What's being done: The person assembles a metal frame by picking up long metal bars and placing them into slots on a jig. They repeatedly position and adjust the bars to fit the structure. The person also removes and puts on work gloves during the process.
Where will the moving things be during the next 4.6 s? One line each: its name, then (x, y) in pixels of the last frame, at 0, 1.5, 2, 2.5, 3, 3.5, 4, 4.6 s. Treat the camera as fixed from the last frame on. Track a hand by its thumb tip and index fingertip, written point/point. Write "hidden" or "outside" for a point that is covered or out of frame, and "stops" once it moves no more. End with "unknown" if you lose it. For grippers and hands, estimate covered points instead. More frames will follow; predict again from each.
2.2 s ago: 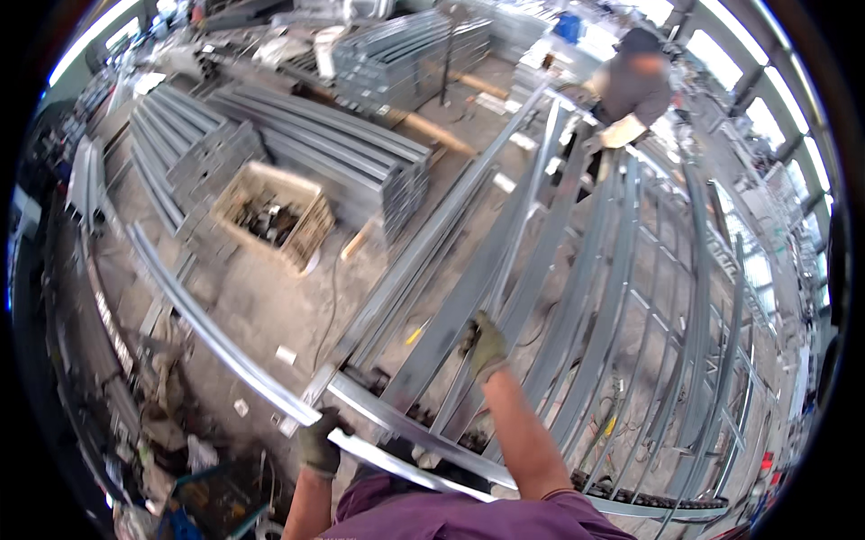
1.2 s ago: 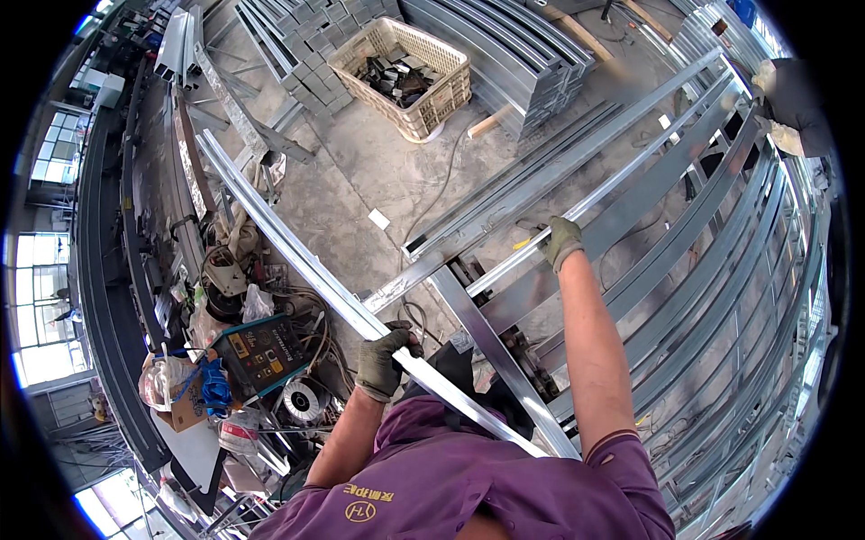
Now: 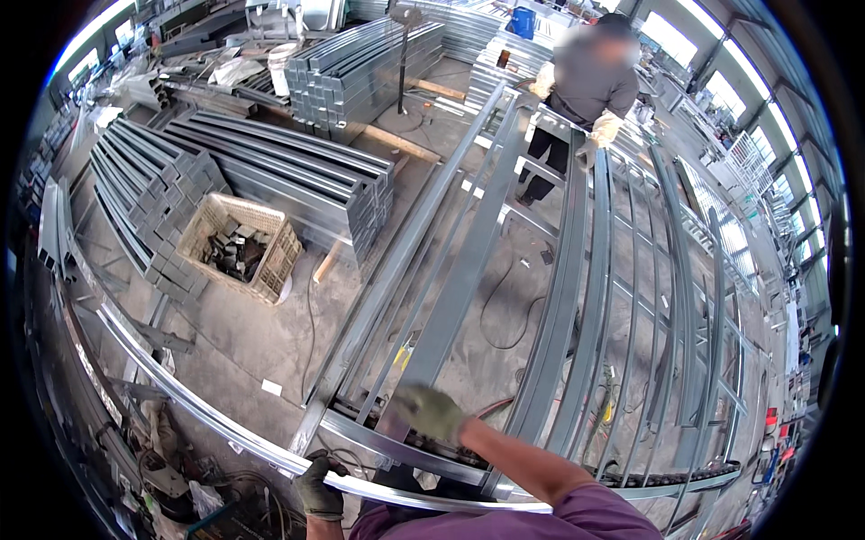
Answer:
thin square metal bar: (205, 409) (368, 425) (322, 398) (435, 300) (552, 290) (545, 268) (529, 248) (466, 292)
thin square metal bar: (200, 414) (268, 384) (250, 363) (253, 345) (241, 352) (240, 369) (213, 370) (246, 420)
left hand: (324, 459)/(321, 453) (390, 454)/(388, 439) (370, 438)/(351, 403) (362, 423)/(356, 408) (356, 427)/(353, 417) (346, 432)/(342, 422) (334, 442)/(332, 433) (330, 453)/(328, 444)
right hand: (401, 410)/(402, 395) (491, 527)/(489, 532) (472, 513)/(472, 514) (492, 471)/(486, 482) (522, 400)/(518, 415) (515, 332)/(508, 345) (496, 308)/(491, 317) (459, 310)/(468, 320)

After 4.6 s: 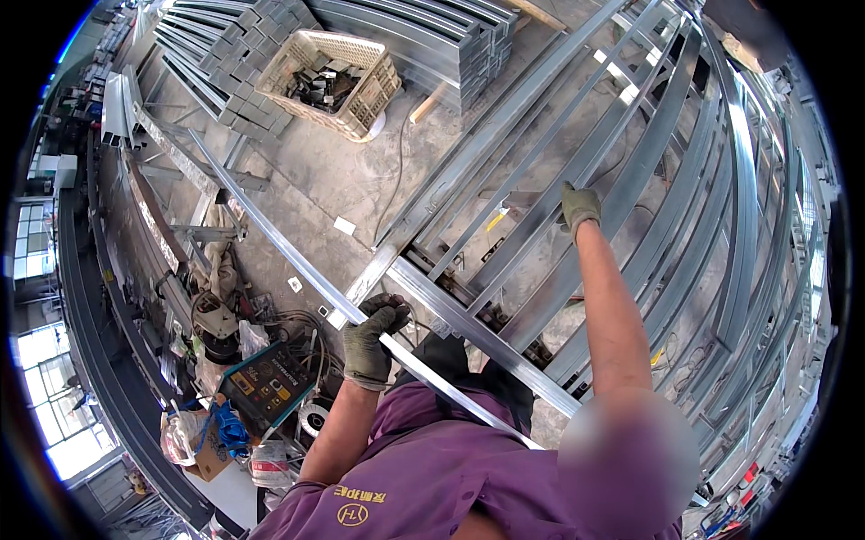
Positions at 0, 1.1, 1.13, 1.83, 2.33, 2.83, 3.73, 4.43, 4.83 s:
thin square metal bar: (584, 165) (647, 161) stops
thin square metal bar: (301, 263) (265, 201) (267, 193) (565, 209) (621, 228) (656, 223) (653, 192) (635, 180) (619, 209)
left hand: (389, 312)/(389, 300) (414, 264)/(418, 255) (438, 270)/(442, 262) (604, 301)/(599, 303) (589, 272)/(587, 251) (407, 210)/(380, 188) (414, 221)/(398, 214) stops
right hand: (566, 183)/(572, 197) (542, 401)/(552, 368) (550, 395)/(561, 369) (515, 438)/(514, 444) (518, 432)/(516, 439) (546, 411)/(539, 419) (606, 279)/(601, 291) (579, 269)/(572, 279) (582, 268)/(574, 274)

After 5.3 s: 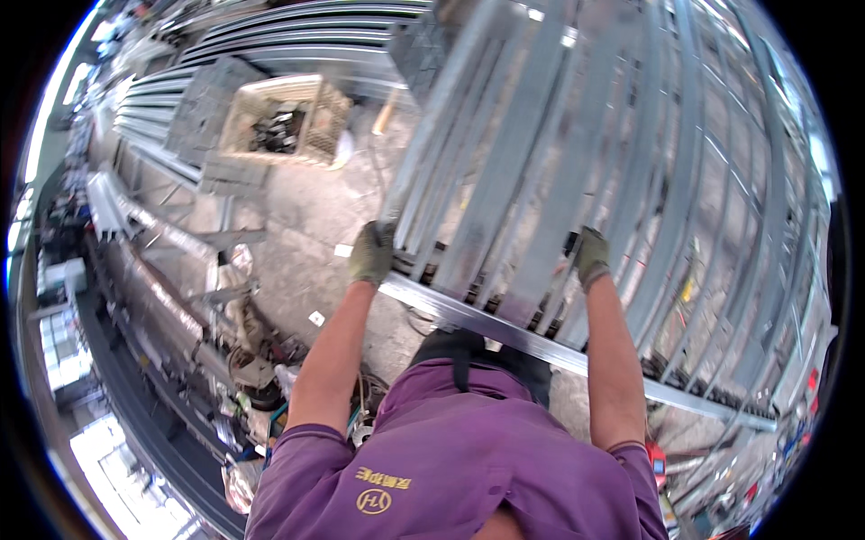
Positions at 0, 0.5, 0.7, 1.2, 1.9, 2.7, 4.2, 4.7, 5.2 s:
thin square metal bar: (603, 175) (613, 145) (616, 117) (616, 117) (616, 117) hidden hidden hidden hidden
thin square metal bar: (807, 341) (807, 341) (807, 341) (807, 341) (807, 341) (807, 341) (798, 376) hidden (807, 360)
left hand: (392, 226)/(381, 230) (410, 245)/(390, 222) (436, 245)/(421, 233) (436, 238)/(425, 240) (423, 231)/(409, 216) (603, 365)/(614, 330) (722, 367)/(721, 349) (736, 381)/(729, 383) (749, 366)/(745, 372)
right hand: (584, 227)/(577, 228) (578, 280)/(586, 270) (585, 316)/(581, 321) (583, 336)/(580, 340) (572, 331)/(571, 338) (605, 439)/(605, 434) (660, 470)/(658, 471) (669, 469)/(662, 473) (664, 453)/(660, 452)

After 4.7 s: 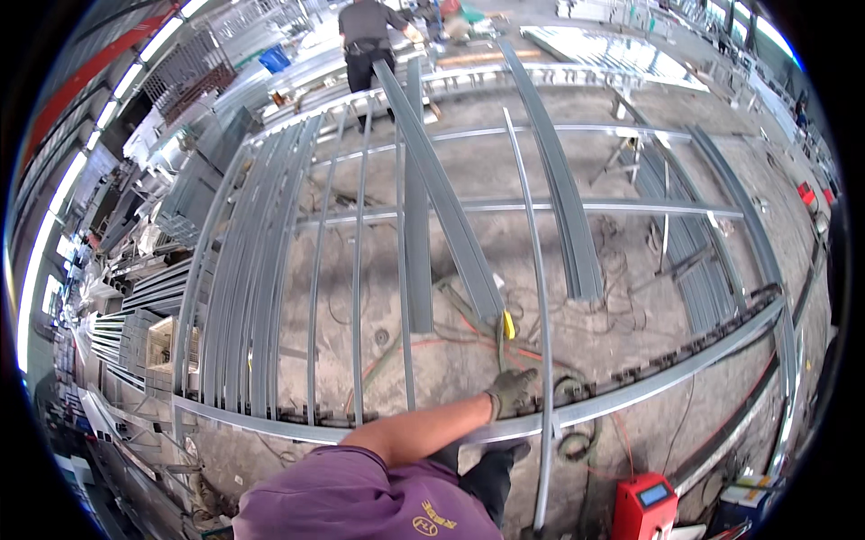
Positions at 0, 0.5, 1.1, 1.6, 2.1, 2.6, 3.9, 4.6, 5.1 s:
thin square metal bar: (541, 277) (520, 239) (483, 201) (502, 246) (512, 246) (513, 246) (525, 249) (512, 234) (574, 242)
left hand: (538, 374)/(535, 384) (542, 343)/(541, 355) (520, 270)/(518, 279) (523, 328)/(517, 340) (525, 327)/(519, 338) (520, 326)/(512, 335) (527, 356)/(512, 348) (502, 329)/(493, 324) (625, 362)/(624, 344)
right hand: (525, 527)/(531, 533) (502, 509)/(511, 509) (518, 396)/(524, 400) (518, 439)/(529, 433) (498, 511)/(497, 512) (503, 515)/(500, 515) (503, 515)/(497, 514) outside outside

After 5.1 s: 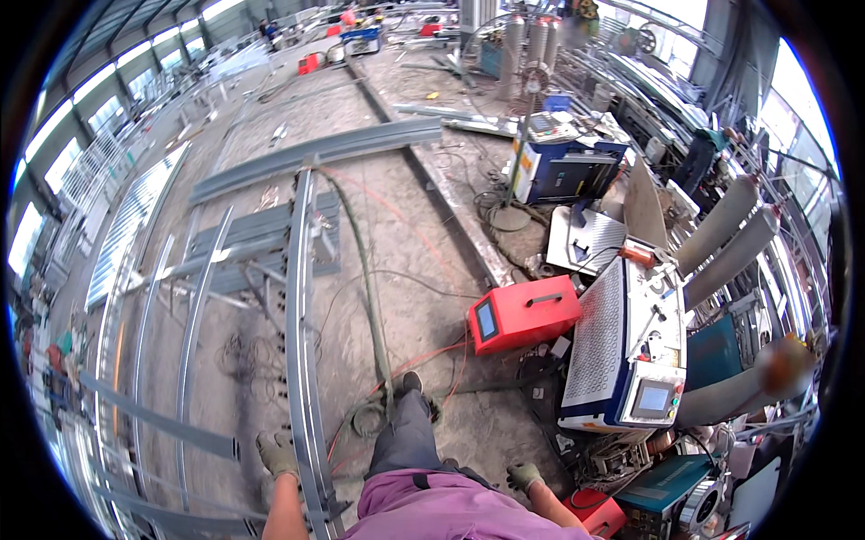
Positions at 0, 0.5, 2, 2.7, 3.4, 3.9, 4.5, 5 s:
left hand: (282, 437)/(269, 433) (312, 314)/(306, 309) (370, 263)/(371, 275) (364, 125)/(387, 119) (428, 114)/(422, 106) (421, 107)/(418, 103) (411, 99)/(413, 96) (416, 110)/(414, 115)
right hand: (508, 468)/(506, 473) (519, 455)/(527, 452) (501, 340)/(503, 345) (444, 174)/(443, 176) (485, 183)/(485, 188) (492, 210)/(498, 216) (456, 138)/(459, 145) (421, 127)/(422, 133)

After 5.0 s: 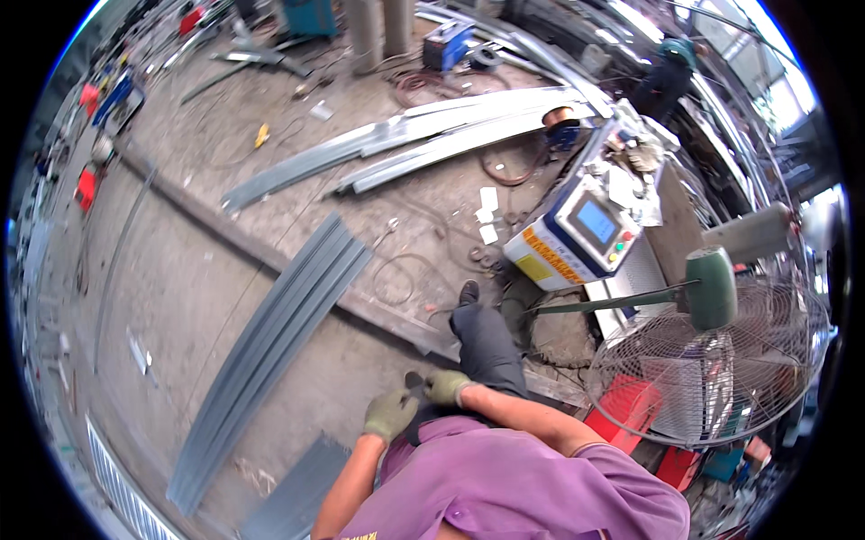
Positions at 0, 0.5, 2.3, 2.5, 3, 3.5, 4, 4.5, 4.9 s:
olive green work glove: hidden hidden (640, 165) (645, 154) (641, 153) (618, 163) (606, 165) (585, 134) (601, 136)
left hand: (414, 400)/(409, 399) (359, 372)/(354, 374) (637, 160)/(633, 162) (637, 140)/(635, 144) (627, 133)/(626, 132) (612, 135)/(609, 149) (599, 150)/(597, 150) (578, 122)/(578, 124) (597, 126)/(598, 131)
right hand: (426, 391)/(428, 387) (464, 281)/(465, 286) (476, 268)/(467, 278) (519, 263)/(511, 267) (627, 166)/(650, 169) (626, 173)/(622, 171) (601, 170)/(595, 176) (608, 170)/(611, 171) (659, 190)/(663, 191)

